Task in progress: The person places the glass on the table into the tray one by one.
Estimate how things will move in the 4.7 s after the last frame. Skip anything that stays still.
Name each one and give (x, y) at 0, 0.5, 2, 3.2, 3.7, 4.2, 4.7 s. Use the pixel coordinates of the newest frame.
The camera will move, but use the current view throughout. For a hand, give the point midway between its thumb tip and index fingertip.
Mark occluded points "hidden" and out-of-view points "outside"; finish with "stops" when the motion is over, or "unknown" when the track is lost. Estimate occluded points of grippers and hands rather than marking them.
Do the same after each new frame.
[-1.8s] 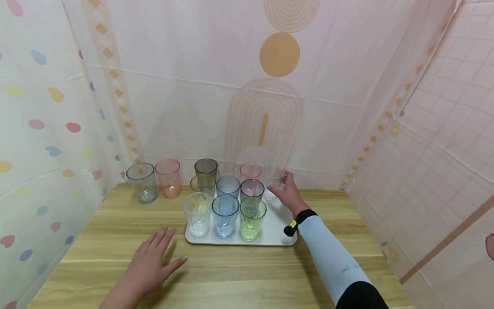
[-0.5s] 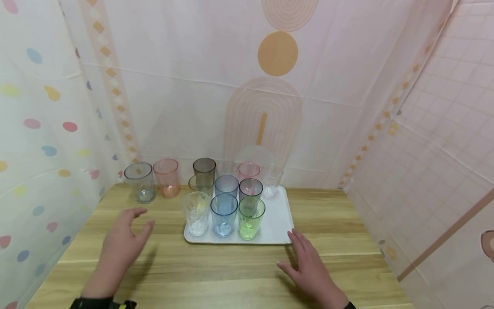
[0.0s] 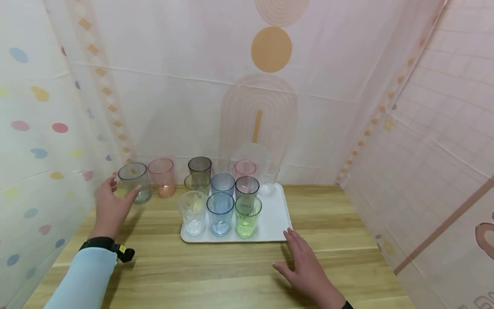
gray-blue transparent glass: (136, 183) (136, 183) (173, 246) (243, 261) (249, 260) (271, 250) (283, 219)
left hand: (116, 181) (122, 177) (160, 239) (228, 258) (215, 255) (174, 250) (171, 250)
right hand: (267, 245) (269, 246) (265, 248) (232, 260) (237, 259) (259, 248) (272, 217)

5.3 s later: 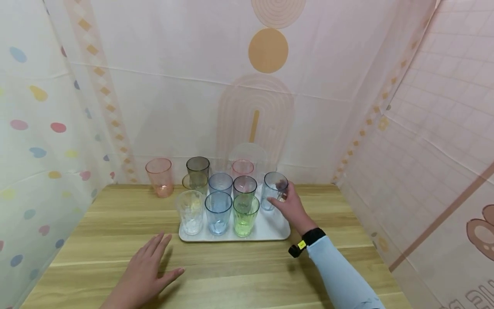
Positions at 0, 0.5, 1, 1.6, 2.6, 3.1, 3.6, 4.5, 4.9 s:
salmon-pink transparent glass: (161, 178) (161, 178) (161, 178) (161, 178) (161, 178) (161, 178) (161, 177) (155, 193) (147, 220)
left hand: (168, 250) (167, 251) (167, 251) (165, 249) (160, 242) (134, 187) (144, 170) (139, 184) (131, 210)
right hand: (263, 189) (257, 190) (257, 191) (263, 193) (273, 245) (272, 246) (277, 246) stops

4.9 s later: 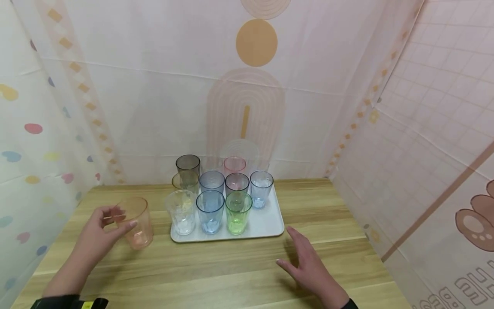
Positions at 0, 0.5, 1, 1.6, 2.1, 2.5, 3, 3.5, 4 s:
salmon-pink transparent glass: (135, 223) (159, 244) (209, 256) (238, 260) (244, 260) (259, 252) (268, 236) (269, 206) (264, 212)
left hand: (119, 213) (147, 236) (195, 250) (225, 254) (215, 251) (169, 249) (152, 250) unknown
right hand: (270, 242) (268, 242) (249, 247) (230, 256) (232, 255) (246, 248) (257, 229) (259, 201) (255, 205)

